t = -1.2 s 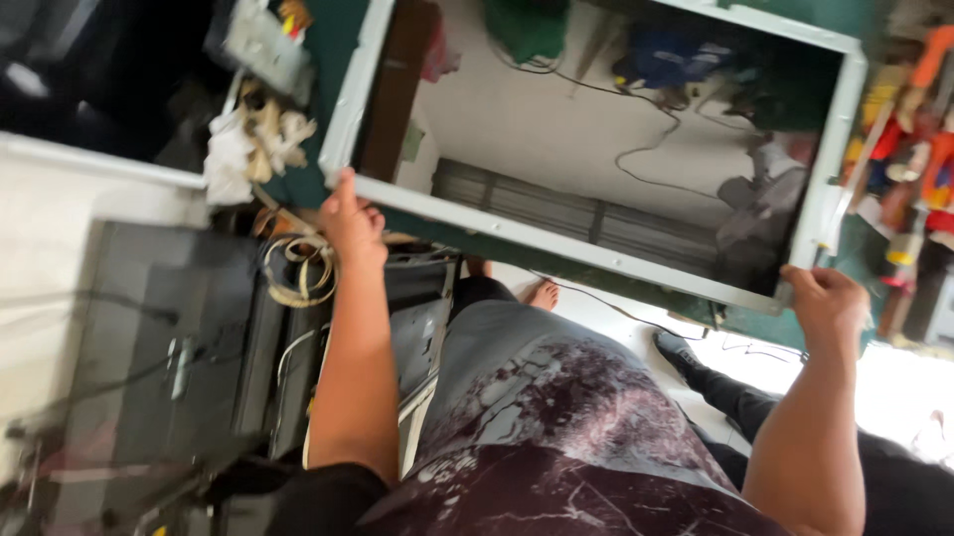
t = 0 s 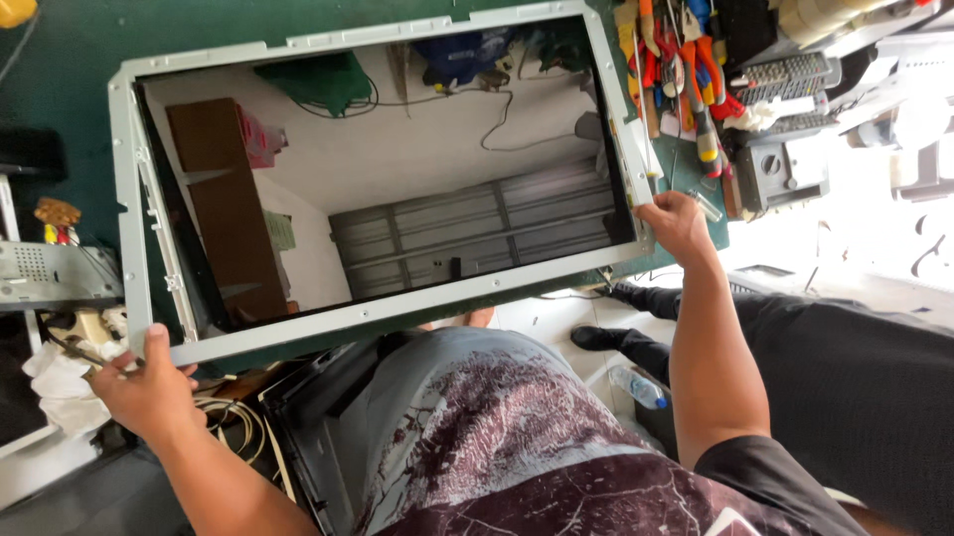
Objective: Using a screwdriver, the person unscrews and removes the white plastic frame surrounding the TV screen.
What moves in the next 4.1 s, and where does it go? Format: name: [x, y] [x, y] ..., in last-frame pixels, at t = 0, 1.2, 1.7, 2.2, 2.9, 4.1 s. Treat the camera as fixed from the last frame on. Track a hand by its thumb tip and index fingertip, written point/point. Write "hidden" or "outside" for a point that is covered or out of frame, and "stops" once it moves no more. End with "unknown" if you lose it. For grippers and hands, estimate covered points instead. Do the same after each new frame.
white plastic TV frame: [380, 179] [379, 191] [381, 189] [388, 183] [400, 165] [349, 169]
left hand: [154, 332]/[134, 357] [174, 332]/[152, 346] [167, 325]/[158, 341] [185, 318]/[164, 322] [173, 289]/[152, 298] [144, 294]/[136, 300]
right hand: [638, 208]/[645, 219] [596, 82]/[615, 78] [591, 85]/[608, 93] [598, 79]/[616, 95] [618, 87]/[630, 93] [622, 184]/[634, 179]

